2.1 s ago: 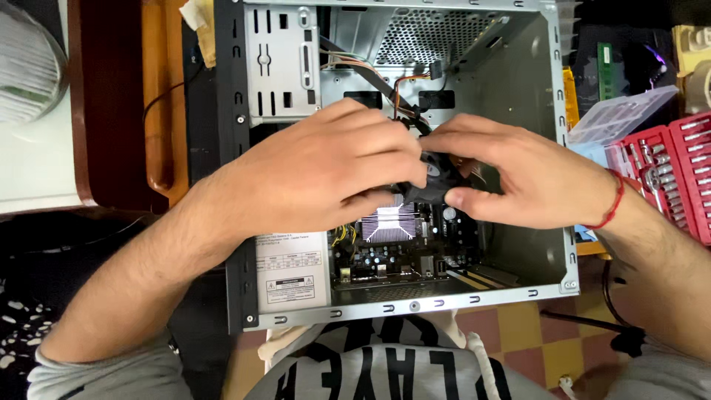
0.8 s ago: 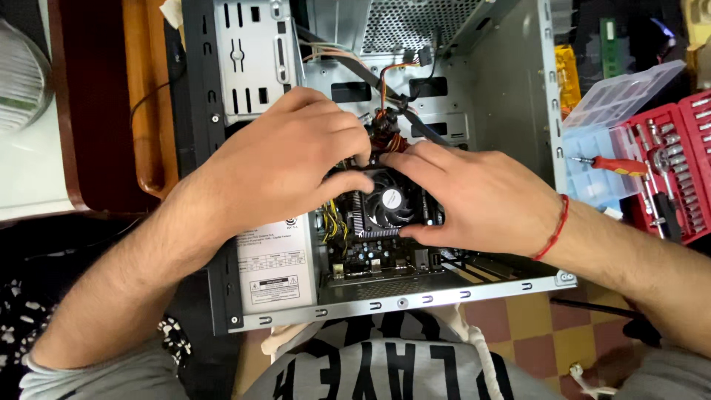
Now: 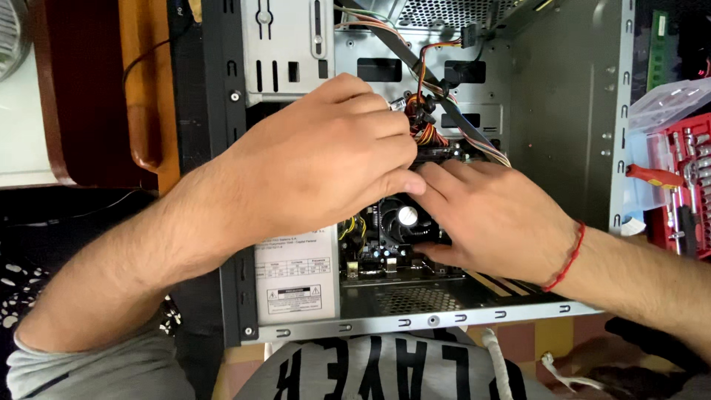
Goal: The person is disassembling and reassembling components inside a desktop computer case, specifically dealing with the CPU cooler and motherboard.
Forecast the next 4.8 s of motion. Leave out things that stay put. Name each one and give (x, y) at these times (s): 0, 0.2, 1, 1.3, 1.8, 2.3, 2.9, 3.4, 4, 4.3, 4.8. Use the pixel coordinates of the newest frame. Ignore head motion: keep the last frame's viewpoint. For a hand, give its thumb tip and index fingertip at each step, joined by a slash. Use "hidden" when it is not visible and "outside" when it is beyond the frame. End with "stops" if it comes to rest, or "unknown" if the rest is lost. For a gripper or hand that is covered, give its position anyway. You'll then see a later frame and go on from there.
left hand: (425, 186)/(378, 175) (425, 187)/(372, 178) (427, 171)/(381, 166) (422, 173)/(376, 166) (424, 182)/(379, 169) (424, 183)/(375, 172) (420, 177)/(373, 173) (418, 177)/(375, 172) (406, 167)/(377, 168) (418, 181)/(377, 166) (419, 182)/(377, 167)
right hand: (421, 251)/(427, 192) (422, 244)/(431, 190) (423, 244)/(408, 177) (425, 241)/(413, 175) (422, 243)/(423, 186) (422, 241)/(430, 189) (440, 218)/(391, 231) (446, 224)/(389, 236) (437, 230)/(385, 236) stops

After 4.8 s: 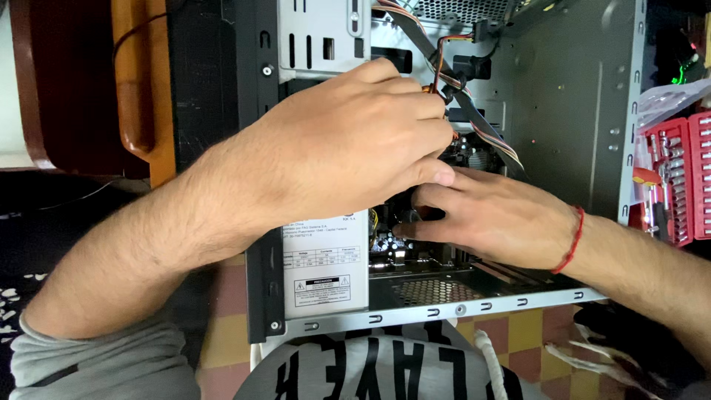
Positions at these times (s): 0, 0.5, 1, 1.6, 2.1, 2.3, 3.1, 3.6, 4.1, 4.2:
black CPU cooler fan: (413, 209) (416, 206) (416, 206) (425, 208) (411, 210) (419, 210) (401, 203) (384, 199) (370, 197) (370, 197)
red and yellow screwdriver: (645, 177) (645, 177) (645, 177) (645, 177) (645, 177) (645, 177) (645, 177) (637, 172) (670, 176) (677, 181)
black-sleeved cable: (467, 109) (467, 109) (468, 112) (461, 114) (476, 119) (482, 121) (459, 107) stops
bundle of multicolored power wires: hidden (453, 122) (434, 121) (404, 118) stops
left hand: (452, 171)/(407, 156) (454, 176)/(423, 158) (414, 191)/(405, 210) (389, 196)/(431, 191) (381, 222)/(437, 180) (393, 212)/(445, 180) (368, 219)/(428, 177) (361, 228)/(410, 172) (344, 224)/(397, 168) (346, 225)/(398, 166)
right hand: (452, 223)/(401, 228) (447, 218)/(432, 213) (479, 174)/(491, 169) (502, 157)/(498, 168) (523, 181)/(545, 170) (541, 178)/(556, 167) outside (640, 187)/(661, 161) (676, 187)/(683, 172) (683, 191)/(690, 176)

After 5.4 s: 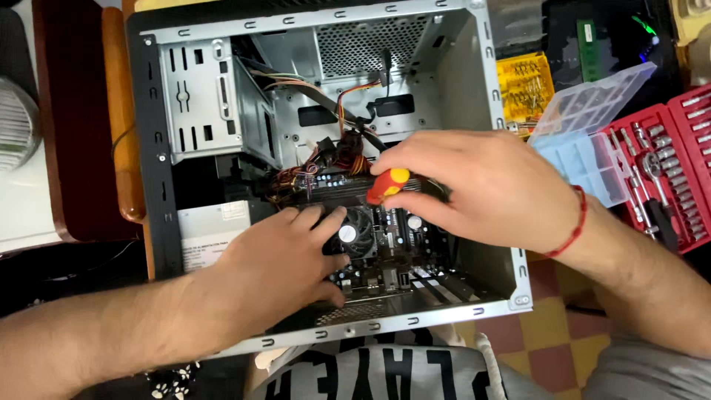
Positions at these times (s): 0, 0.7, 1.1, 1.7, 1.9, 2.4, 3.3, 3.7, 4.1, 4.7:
black CPU cooler fan: (349, 233) (349, 235) (350, 235) (360, 236) (363, 236) (363, 234) (364, 233) (362, 234) (364, 235) (363, 229)
red and yellow screwdriver: (386, 187) (377, 191) (375, 192) (377, 195) (378, 196) (378, 195) (370, 200) (362, 211) (368, 202) (371, 201)
left hand: (319, 301)/(345, 267) (340, 302)/(330, 261) (342, 304)/(352, 254) (318, 248)/(337, 243) (328, 236)/(338, 237) (325, 242)/(334, 239) (339, 257)/(365, 238) (364, 241)/(348, 227) (358, 241)/(348, 235) (348, 240)/(342, 243)
right hand: (389, 201)/(381, 180) (390, 196)/(367, 176) (386, 195)/(367, 179) (387, 197)/(370, 184) (391, 198)/(371, 184) (388, 196)/(370, 184) (408, 185)/(357, 183) (366, 212)/(344, 196) (369, 213)/(356, 183) (374, 209)/(374, 189)

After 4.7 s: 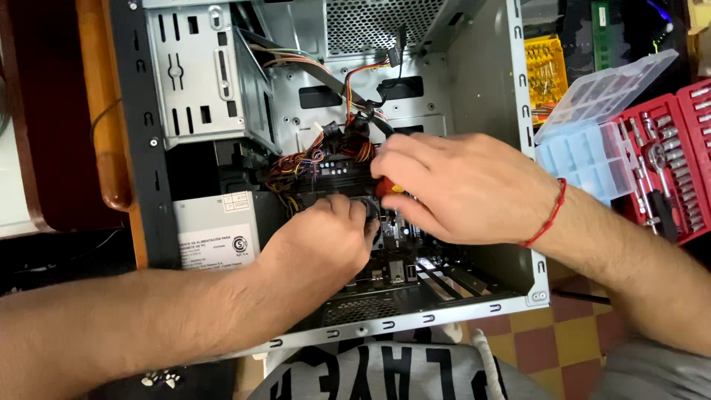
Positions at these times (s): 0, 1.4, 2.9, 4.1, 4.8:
black CPU cooler fan: (371, 218) (373, 219) (371, 226) (372, 231) (372, 232)
left hand: (356, 229)/(349, 233) (348, 227)/(345, 237) (360, 228)/(354, 229) (342, 234)/(343, 238) (332, 234)/(345, 226)
right hand: (389, 198)/(389, 176) (392, 215)/(386, 187) (373, 206)/(416, 178) (389, 219)/(397, 198) (391, 203)/(385, 201)

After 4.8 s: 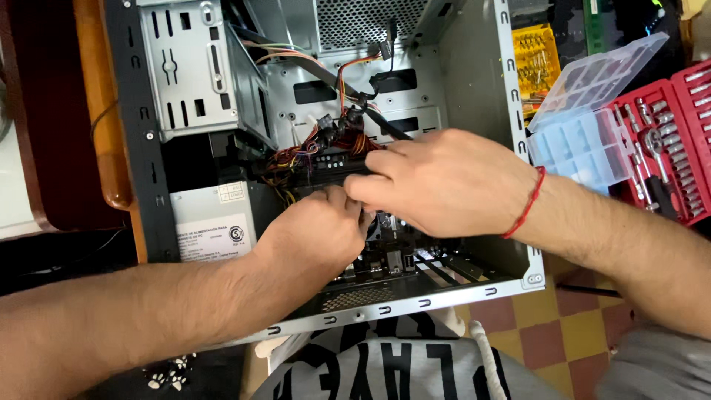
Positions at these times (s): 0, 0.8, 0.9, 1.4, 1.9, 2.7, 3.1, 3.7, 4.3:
black CPU cooler fan: (370, 224) (366, 208) (367, 208) (367, 212) (372, 219) hidden hidden hidden (342, 223)
red and yellow screwdriver: hidden hidden (379, 192) hidden hidden hidden (374, 186) (380, 185) (380, 242)
left hand: (331, 228)/(343, 219) (340, 220)/(350, 228) (338, 224)/(354, 221) (337, 221)/(352, 224) (334, 217)/(347, 230) (339, 219)/(363, 207) (332, 226)/(352, 219) (332, 226)/(355, 216) (316, 200)/(306, 223)
right hand: (386, 193)/(380, 190) (406, 198)/(395, 179) (385, 198)/(402, 183) (370, 200)/(392, 174) (359, 210)/(396, 178) (377, 203)/(388, 196) (364, 200)/(403, 177) (362, 212)/(402, 174) (402, 251)/(376, 236)

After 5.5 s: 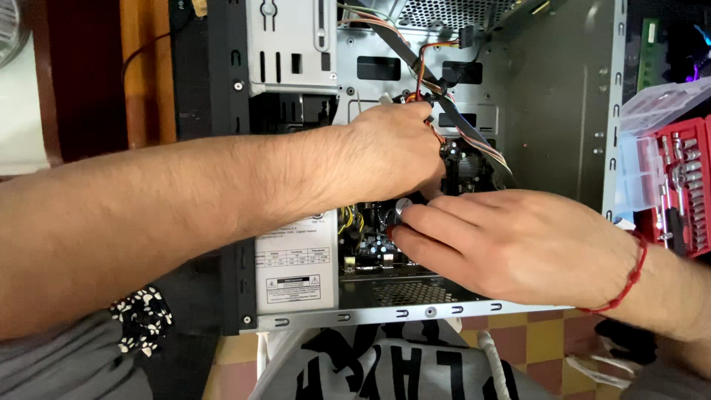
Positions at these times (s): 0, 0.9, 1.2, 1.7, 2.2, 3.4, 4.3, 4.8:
black CPU cooler fan: (403, 207) (402, 207) (392, 207) (404, 205) (404, 205) (401, 205) (403, 206) (386, 206)
left hand: (411, 176)/(397, 190) (405, 172)/(407, 185) (415, 170)/(405, 182) (410, 180)/(401, 186) (406, 173)/(396, 179) (390, 170)/(402, 180) (374, 178)/(399, 185) (383, 170)/(394, 178)
right hand: (433, 239)/(408, 234) (398, 257)/(426, 234) (397, 259)/(409, 238) (413, 246)/(411, 227) (406, 255)/(411, 227) (399, 250)/(423, 233) (385, 281)/(428, 242) (412, 267)/(375, 236)

